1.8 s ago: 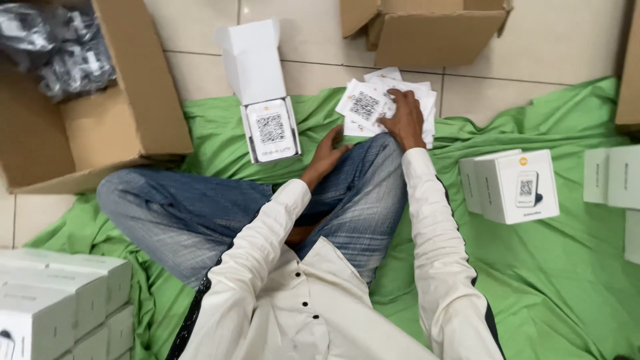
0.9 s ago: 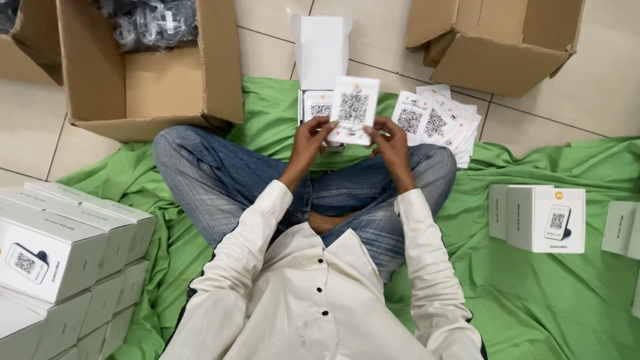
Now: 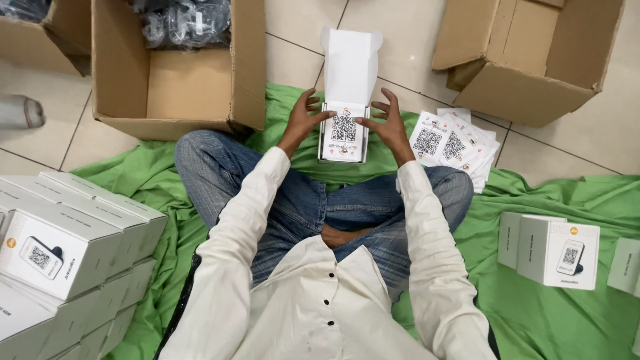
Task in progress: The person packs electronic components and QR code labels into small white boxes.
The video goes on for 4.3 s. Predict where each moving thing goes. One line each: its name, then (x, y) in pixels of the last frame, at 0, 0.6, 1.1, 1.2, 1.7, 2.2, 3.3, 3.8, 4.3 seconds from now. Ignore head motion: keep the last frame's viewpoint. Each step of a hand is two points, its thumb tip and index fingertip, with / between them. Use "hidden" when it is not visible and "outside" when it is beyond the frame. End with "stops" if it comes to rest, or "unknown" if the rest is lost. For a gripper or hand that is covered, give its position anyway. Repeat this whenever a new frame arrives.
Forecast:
white product box: (343, 133) (340, 124) (341, 129) (343, 133) (348, 137) (349, 133) (351, 135) (353, 135) (355, 108)
QR code label card: (344, 131) (337, 137) (338, 148) (337, 156) hidden hidden hidden hidden hidden
left hand: (332, 113)/(314, 95) (324, 123)/(321, 84) (325, 133)/(328, 97) (323, 141)/(326, 101) (310, 168)/(322, 111) (330, 152)/(337, 107) (334, 160)/(324, 128) (337, 161)/(333, 145) (349, 98)/(330, 80)
right hand: (357, 123)/(382, 96) (358, 124)/(362, 93) (358, 139)/(365, 104) (357, 139)/(365, 106) (369, 165)/(375, 117) (357, 154)/(366, 110) (370, 156)/(378, 134) (365, 156)/(376, 143) (370, 99)/(382, 86)

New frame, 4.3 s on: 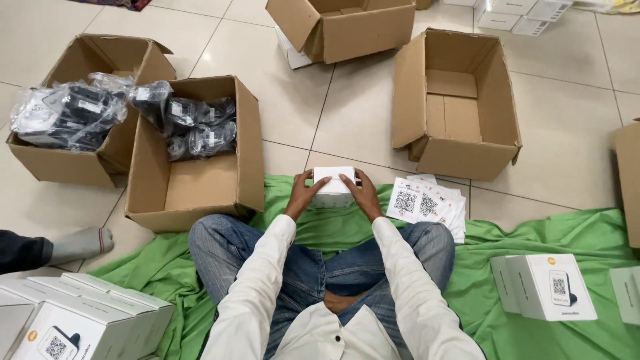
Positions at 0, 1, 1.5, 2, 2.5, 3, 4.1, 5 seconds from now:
white product box: (333, 186) (312, 191) (115, 287) (66, 343) (51, 346) (65, 344) stops
white product box: (552, 287) (552, 287) (552, 287) (552, 287) (552, 287) (552, 287) (489, 281) (348, 221)
left hand: (327, 180)/(312, 170) (295, 222)/(274, 198) (116, 352)/(107, 346) outside (115, 356)/(132, 354) (232, 270)/(234, 286) (485, 285)/(477, 267) (338, 228)/(339, 224)
right hand: (342, 177)/(351, 168) (326, 205)/(327, 191) (100, 291)/(98, 273) (89, 351)/(25, 333) (109, 335)/(46, 327) (335, 241)/(334, 218) (507, 312)/(526, 311) (363, 228)/(372, 215)

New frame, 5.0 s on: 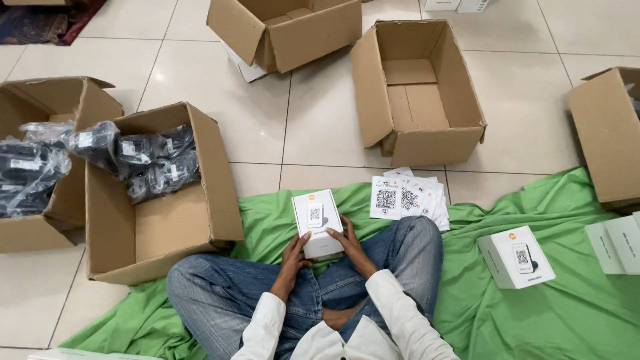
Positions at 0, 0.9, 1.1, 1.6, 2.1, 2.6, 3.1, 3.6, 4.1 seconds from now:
white cardboard insert: hidden hidden hidden hidden (318, 221) (314, 218) (314, 217) (353, 155) (347, 165)
left hand: (306, 235)/(307, 230) (312, 271)/(303, 231) (310, 254)/(312, 244) (316, 233)/(313, 233) (290, 154)/(287, 149) (285, 212)/(284, 199) (308, 234)/(304, 203) (298, 226)/(287, 198) (307, 235)/(306, 198)
right hand: (331, 230)/(338, 214) (340, 249)/(345, 258) (364, 239)/(361, 254) (332, 268)/(326, 241) (323, 260)/(321, 248) (330, 230)/(327, 220) (323, 232)/(309, 205) (346, 181)/(357, 155) (310, 228)/(310, 222)

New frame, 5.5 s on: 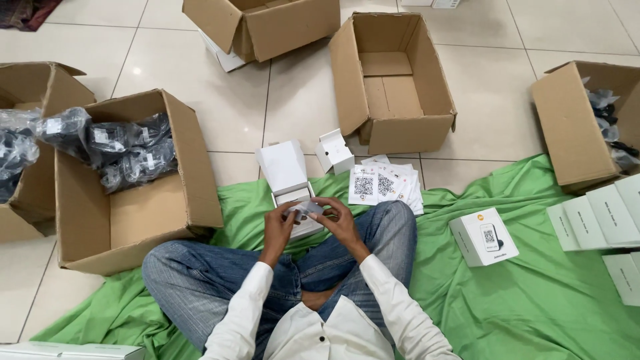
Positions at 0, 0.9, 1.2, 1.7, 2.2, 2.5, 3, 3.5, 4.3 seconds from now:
white product box: (297, 203) (293, 210) (293, 210) (294, 212) (294, 212) (296, 211) (301, 219) stops
gray wrapped power adapter: (308, 209) (309, 213) (296, 212) (293, 207) (294, 206) (294, 206) (299, 212) stops
left hand: (299, 214)/(303, 206) (291, 220)/(284, 216) (287, 225)/(282, 185) (288, 218)/(284, 182) (292, 218)/(287, 185) (291, 217)/(287, 183) (296, 222)/(293, 189) stops
right hand: (311, 218)/(311, 201) (308, 224)/(307, 203) (298, 222)/(295, 205) (295, 215)/(292, 200) (296, 214)/(292, 198) (302, 215)/(291, 197) (307, 215)/(294, 196) (308, 218)/(298, 203) (309, 220)/(298, 206)

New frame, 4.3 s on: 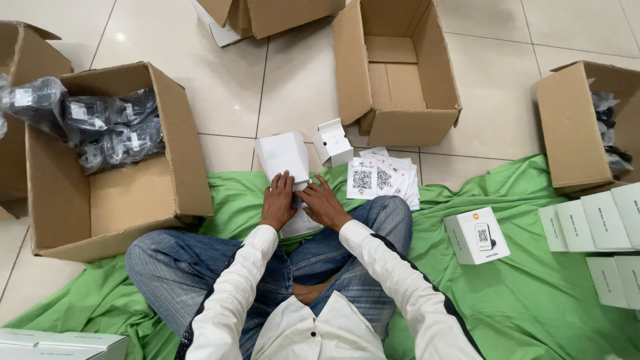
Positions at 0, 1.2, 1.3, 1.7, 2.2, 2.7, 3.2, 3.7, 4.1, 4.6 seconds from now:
plastic-bagged QR code device: hidden hidden hidden hidden (130, 134) (154, 135) (142, 135) (168, 175) (315, 262) (332, 265)
left hand: (293, 210)/(292, 177) (295, 210)/(293, 175) (295, 211)/(292, 175) (296, 213)/(283, 173) (135, 158)/(111, 144) (143, 146)/(127, 157) (134, 138)/(132, 148) (190, 191)/(175, 182) (291, 248)/(289, 246) (344, 277)/(341, 270)
right hand: (307, 209)/(296, 193) (340, 180)/(338, 173) (365, 169)/(366, 161) (368, 175)/(367, 168) (195, 169)/(187, 161) (147, 193)/(141, 189) (153, 199)/(151, 192) (183, 194)/(173, 158) (320, 242)/(316, 234) (342, 257)/(339, 238)

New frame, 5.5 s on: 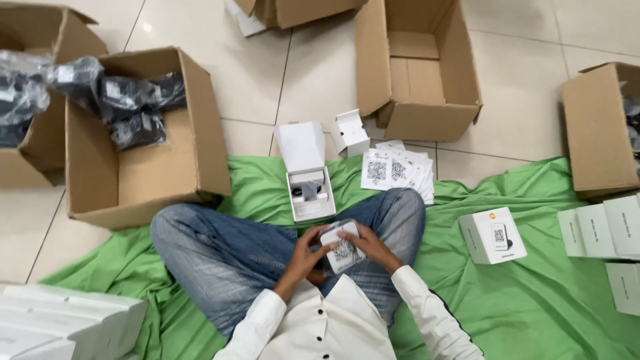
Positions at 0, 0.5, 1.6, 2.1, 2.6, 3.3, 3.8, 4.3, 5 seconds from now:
white product box: (311, 194) (311, 194) (311, 194) (311, 194) (311, 194) (305, 189) (306, 193) (306, 194) (295, 180)
white cardboard insert: (350, 134) (350, 134) (345, 140) (300, 188) (301, 184) (304, 183) (305, 186) (306, 186) (294, 182)
plastic-bagged QR code device: (342, 246) (303, 194) (242, 175) (237, 170) stops
left hand: (335, 246)/(332, 226) (293, 195)/(288, 185) (241, 184)/(224, 176) (287, 209)/(272, 165) (287, 200)/(281, 166) (294, 197)/(287, 160) (298, 206)/(296, 161) (297, 205)/(297, 162) (381, 191)/(394, 187)
right hand: (342, 235)/(338, 232) (311, 219)/(313, 185) (345, 153)/(365, 137) (330, 195)/(313, 160) (324, 194)/(311, 161) (316, 182)/(316, 159) (314, 200)/(304, 162) (314, 200)/(305, 163) (314, 193)/(312, 169)

